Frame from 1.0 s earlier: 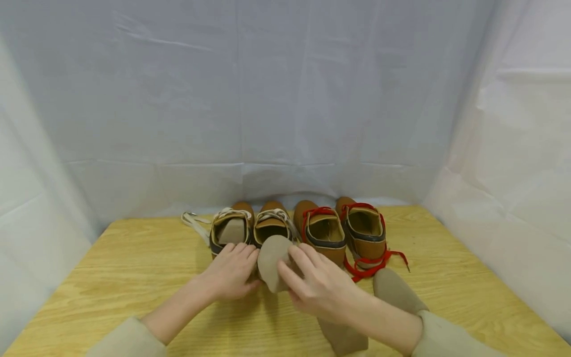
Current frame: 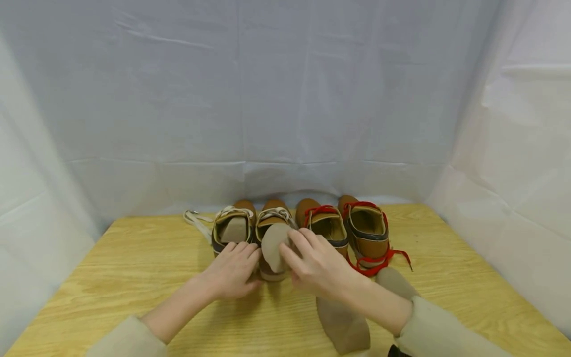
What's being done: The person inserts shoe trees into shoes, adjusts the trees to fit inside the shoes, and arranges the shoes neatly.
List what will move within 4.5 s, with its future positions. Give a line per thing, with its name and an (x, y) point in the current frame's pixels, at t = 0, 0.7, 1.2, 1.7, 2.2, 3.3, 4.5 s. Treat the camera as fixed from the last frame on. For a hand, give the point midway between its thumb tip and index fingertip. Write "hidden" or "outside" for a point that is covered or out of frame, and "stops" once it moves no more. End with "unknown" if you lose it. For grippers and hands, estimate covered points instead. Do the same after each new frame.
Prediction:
beige foam shoe tree: (277, 247) (270, 242) (268, 242) (268, 241) (265, 240) (263, 236) (262, 237)
right hand: (282, 250) (270, 244) (270, 246) (268, 242) (263, 239) (260, 234) (255, 234)

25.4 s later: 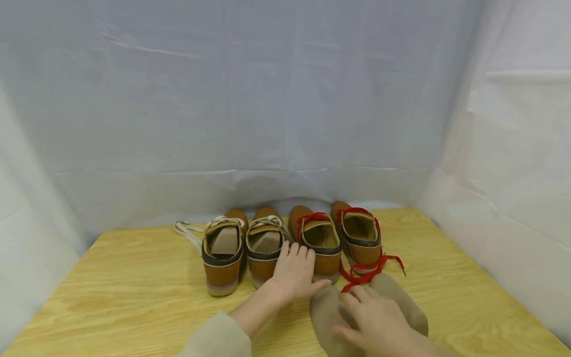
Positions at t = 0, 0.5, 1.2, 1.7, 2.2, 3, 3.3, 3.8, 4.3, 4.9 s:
right hand: (326, 308) (331, 323) (323, 327) (320, 333) (332, 330) (329, 315) (326, 316) (327, 316) (324, 323) (333, 327)

